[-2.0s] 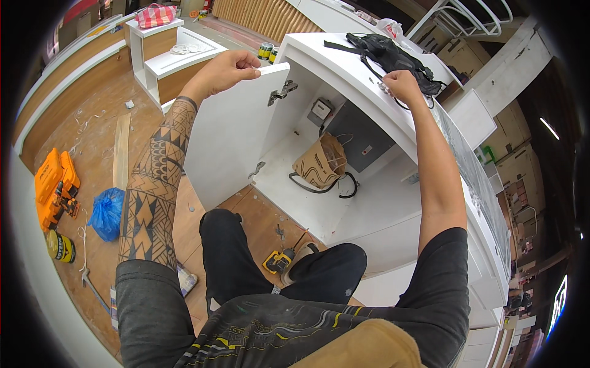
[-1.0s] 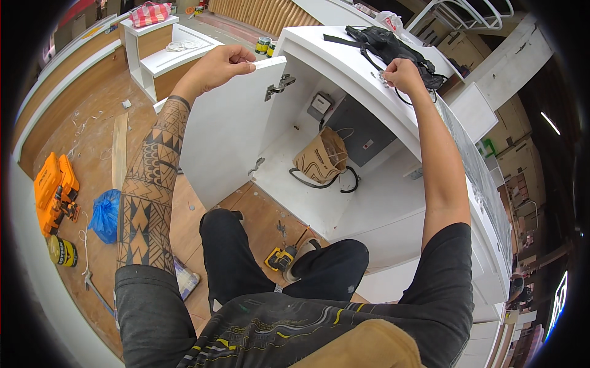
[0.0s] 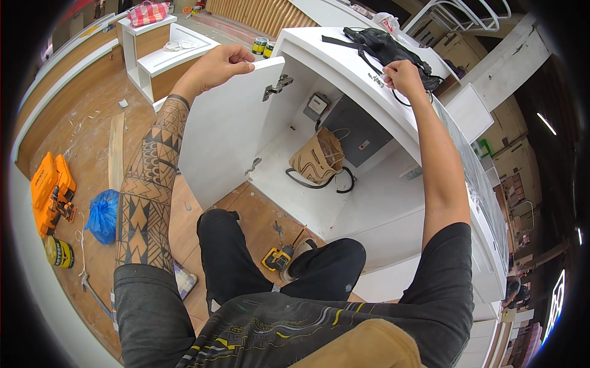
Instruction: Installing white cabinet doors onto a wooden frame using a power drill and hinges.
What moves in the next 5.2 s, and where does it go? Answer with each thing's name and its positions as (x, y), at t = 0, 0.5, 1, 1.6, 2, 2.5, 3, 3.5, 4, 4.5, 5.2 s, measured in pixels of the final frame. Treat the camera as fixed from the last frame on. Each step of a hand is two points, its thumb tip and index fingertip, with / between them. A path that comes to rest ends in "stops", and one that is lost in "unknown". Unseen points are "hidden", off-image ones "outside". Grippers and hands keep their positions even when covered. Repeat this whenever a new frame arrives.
white cabinet door with hinges: (224, 132) (224, 132) (227, 131) (223, 133) (216, 141) (220, 134) (228, 133) (231, 136) stops
left hand: (252, 67)/(251, 61) (252, 67)/(251, 61) (254, 67)/(252, 62) (247, 67)/(246, 52) (247, 78)/(240, 61) (234, 75)/(224, 62) (233, 77)/(218, 72) (230, 80)/(218, 75) (236, 81)/(216, 76) (238, 82)/(222, 73) (239, 82)/(223, 74)
right hand: (384, 70)/(384, 73) (388, 74)/(388, 75) (424, 84)/(431, 83) (394, 72)/(396, 71) (314, 196)/(314, 195) (298, 225)/(298, 226) (297, 223)/(296, 225) (296, 223)/(295, 225) (290, 221)/(286, 225) stops

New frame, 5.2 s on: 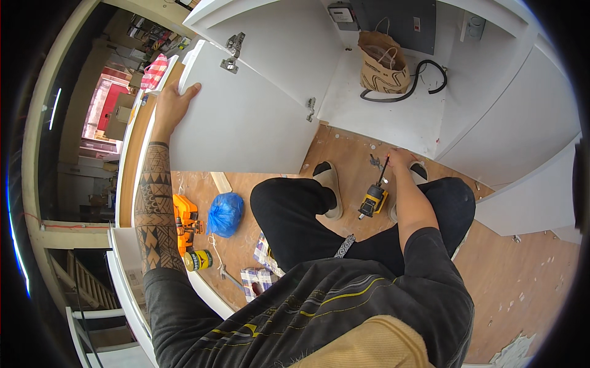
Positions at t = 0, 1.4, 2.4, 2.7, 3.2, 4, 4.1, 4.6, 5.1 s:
white cabinet door with hinges: (239, 119) (232, 123) (215, 127) (222, 119) (230, 106) (223, 111) stops
yellow and black cordless drill: (373, 201) (373, 201) (364, 191) (350, 147) (328, 72) (300, 51) stops
small metal screw: hidden hidden (365, 139) (329, 81) (261, 25) (233, 22) (230, 24) (232, 29) (231, 30)
left hand: (198, 83)/(189, 86) (191, 88)/(179, 64) (191, 75)/(177, 65) (199, 58)/(185, 46) (210, 41)/(198, 36) (205, 47)/(199, 43) stops
right hand: (388, 151)/(388, 153) (386, 156)/(384, 160) (363, 200)/(369, 188) (350, 155)/(350, 151) (322, 74)/(326, 72) (296, 46)/(294, 39) stops

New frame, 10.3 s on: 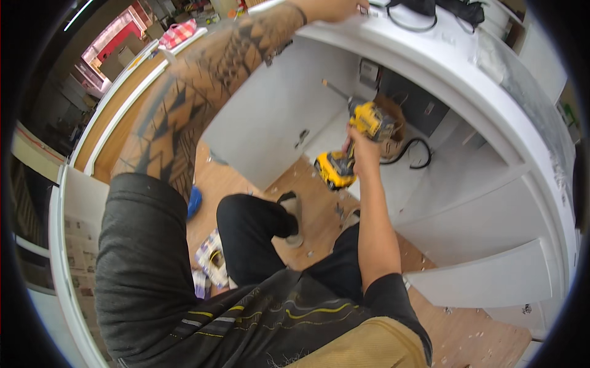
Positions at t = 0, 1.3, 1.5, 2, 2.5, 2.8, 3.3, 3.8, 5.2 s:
yellow and black cordless drill: (358, 141) (369, 202) (364, 224) (361, 222) (361, 223) (357, 224) (357, 222) (352, 216) (328, 195)
small metal screw: hidden hidden hidden hidden (338, 144) (326, 141) (330, 140) (331, 137) hidden
left hand: (360, 13)/(363, 6) (314, 129)/(318, 124) (335, 142)/(338, 140) (339, 146)/(344, 149) (336, 140)/(339, 144) (326, 138)/(330, 143) (328, 137)/(332, 141) (330, 135)/(335, 139) (303, 128)/(303, 132)
right hand: (349, 126)/(349, 126) (358, 193)/(360, 186) (356, 215)/(358, 207) (352, 213)/(355, 210) (352, 218)/(355, 216) (348, 218)/(350, 215) (349, 216)/(350, 215) (344, 210)/(344, 211) (319, 202)/(324, 197)

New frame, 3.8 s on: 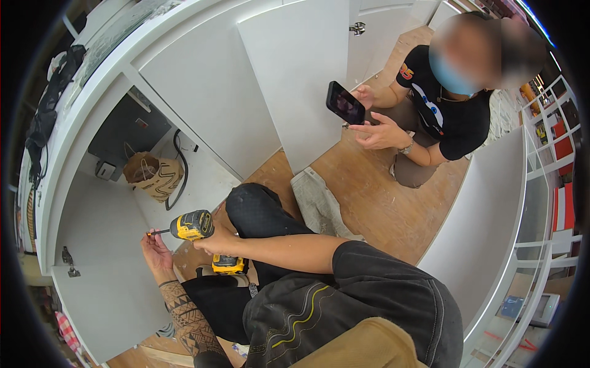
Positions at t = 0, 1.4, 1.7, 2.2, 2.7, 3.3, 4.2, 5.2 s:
yellow and black cordless drill: (203, 236) (184, 254) (187, 254) (190, 251) (202, 251) (212, 247) (215, 243) (211, 249)
small metal screw: (147, 234) hidden hidden hidden hidden (154, 242) (158, 236) (152, 241)
left hand: (145, 234)/(149, 231) (139, 257)/(142, 256) (142, 258)/(145, 259) (141, 253)/(145, 253) (145, 245)/(149, 245) (150, 241)/(153, 239) (153, 236)/(157, 235) (150, 240)/(153, 238)
right hand: (196, 244)/(198, 243) (187, 264)/(188, 257) (189, 265)/(192, 260) (187, 260)/(191, 257) (196, 258)/(197, 257) (201, 252)/(195, 244) (202, 244)/(199, 241) (198, 245)/(196, 245)

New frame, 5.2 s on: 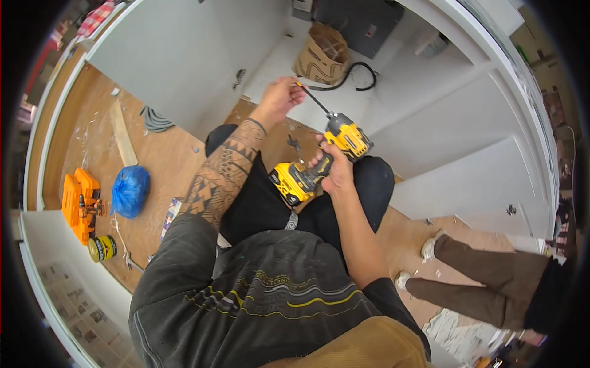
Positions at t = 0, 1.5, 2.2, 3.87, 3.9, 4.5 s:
white cabinet door with hinges: (168, 63) (161, 116) (159, 120) stops
yellow and black cordless drill: (325, 158) (303, 137) (291, 135) (267, 103) (266, 104) (261, 100)
small metal screw: (295, 82) (276, 87) (264, 92) (238, 72) stops
left hand: (296, 79)/(298, 82) (211, 149)/(207, 148) (208, 149)/(205, 151) (201, 145)/(199, 149) stops
right hand: (326, 143)/(321, 139) (304, 125)/(300, 125) (291, 124)/(288, 124) (264, 92)/(261, 96) (263, 92)/(261, 95) (259, 90)/(259, 93)

